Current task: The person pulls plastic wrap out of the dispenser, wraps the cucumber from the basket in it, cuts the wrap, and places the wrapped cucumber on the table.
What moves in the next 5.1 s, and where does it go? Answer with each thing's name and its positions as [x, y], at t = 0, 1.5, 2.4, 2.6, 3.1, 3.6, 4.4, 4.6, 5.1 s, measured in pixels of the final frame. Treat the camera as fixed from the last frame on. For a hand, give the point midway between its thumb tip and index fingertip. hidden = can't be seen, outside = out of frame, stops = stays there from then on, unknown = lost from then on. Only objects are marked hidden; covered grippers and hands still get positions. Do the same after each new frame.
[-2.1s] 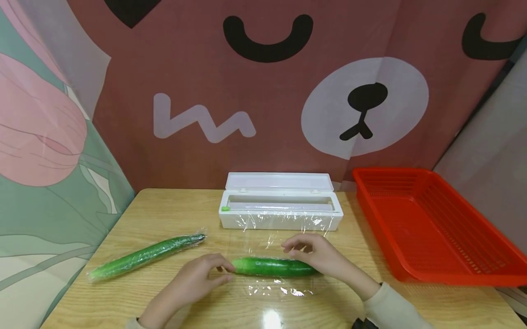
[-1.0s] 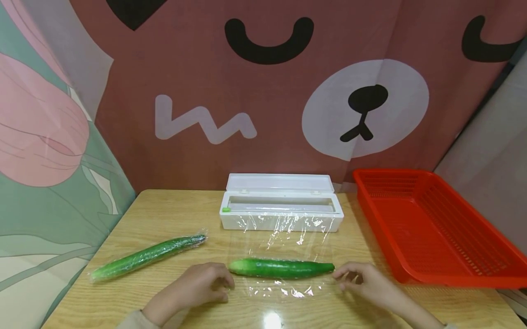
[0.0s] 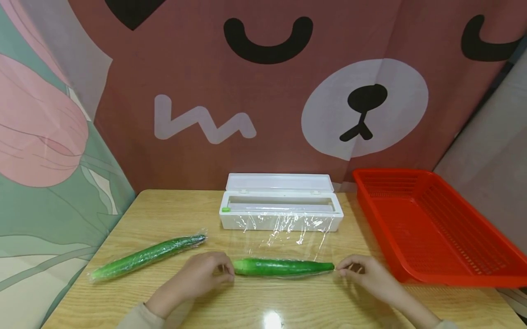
green cucumber: [281, 268] [281, 268] [280, 267] [280, 267] [279, 261] [280, 260] [280, 252] [280, 252] [280, 246]
clear plastic wrap sheet: [281, 249] [281, 246] [280, 246] [280, 245] [280, 242] [280, 242] [280, 238] stops
left hand: [235, 279] [237, 262] [241, 265] [240, 264] [241, 260] [241, 261] [242, 253] [241, 253] [240, 247]
right hand: [340, 273] [333, 262] [325, 272] [325, 270] [326, 263] [325, 266] [323, 259] [322, 259] [324, 249]

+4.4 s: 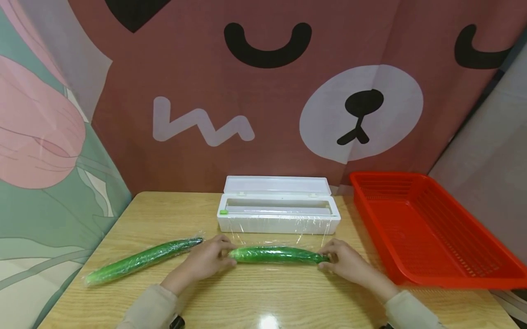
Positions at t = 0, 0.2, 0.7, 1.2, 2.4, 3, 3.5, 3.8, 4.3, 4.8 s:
clear plastic wrap sheet: [278, 240] [278, 241] [278, 237] [278, 235] [277, 234] [278, 230] stops
left hand: [240, 255] [239, 256] [238, 250] [239, 246] [234, 235] [225, 216] [227, 209] stops
right hand: [320, 261] [320, 261] [322, 251] [320, 245] [320, 239] [318, 231] [297, 225] [283, 222] [256, 212] [233, 209]

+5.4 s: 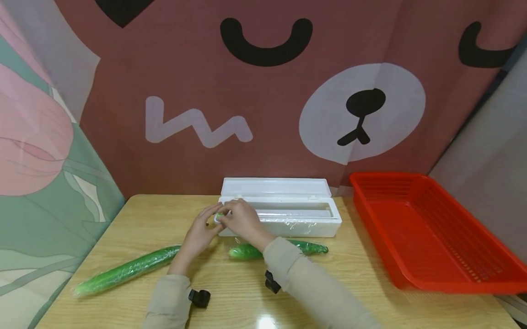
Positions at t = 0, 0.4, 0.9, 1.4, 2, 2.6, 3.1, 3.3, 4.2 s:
right hand: [218, 217] [219, 217] [221, 216] [225, 217] [228, 218] [230, 218] [236, 218] [238, 218] [260, 218]

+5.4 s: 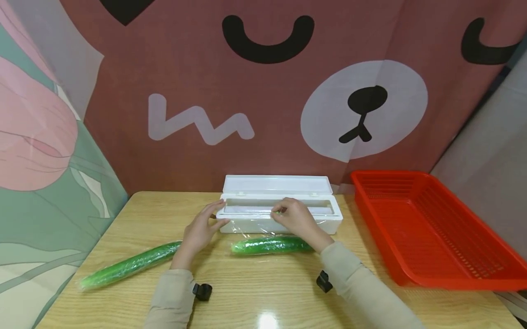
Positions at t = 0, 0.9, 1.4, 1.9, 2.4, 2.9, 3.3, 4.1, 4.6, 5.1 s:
small green slide cutter: [279, 214] [281, 213] [287, 214] [289, 213] [302, 213] [304, 213] [306, 213] [310, 214] [312, 213] [320, 213]
right hand: [273, 215] [276, 215] [281, 215] [283, 215] [296, 215] [300, 215] [304, 214] [308, 214] [311, 215] [319, 214]

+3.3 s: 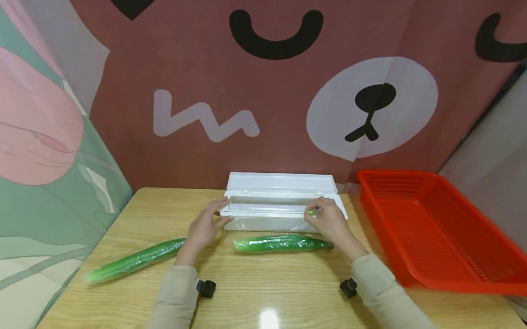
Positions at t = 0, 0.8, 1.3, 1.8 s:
small green slide cutter: [310, 212] [315, 214] [317, 213] [325, 212]
right hand: [308, 213] [313, 213] [315, 214] [323, 213]

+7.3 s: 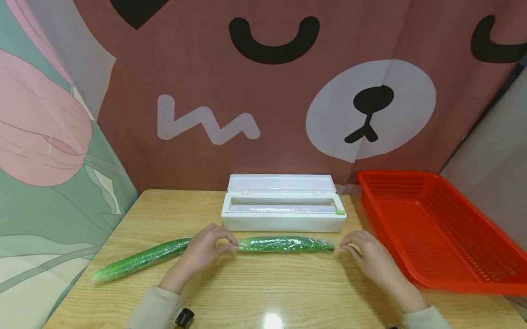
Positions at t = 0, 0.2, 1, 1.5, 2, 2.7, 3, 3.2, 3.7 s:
left hand: [237, 249] [237, 253] [243, 240] [250, 245] stops
right hand: [344, 249] [344, 255] [328, 241] [322, 245] [323, 245] [323, 245] [322, 242] [321, 245] [323, 240]

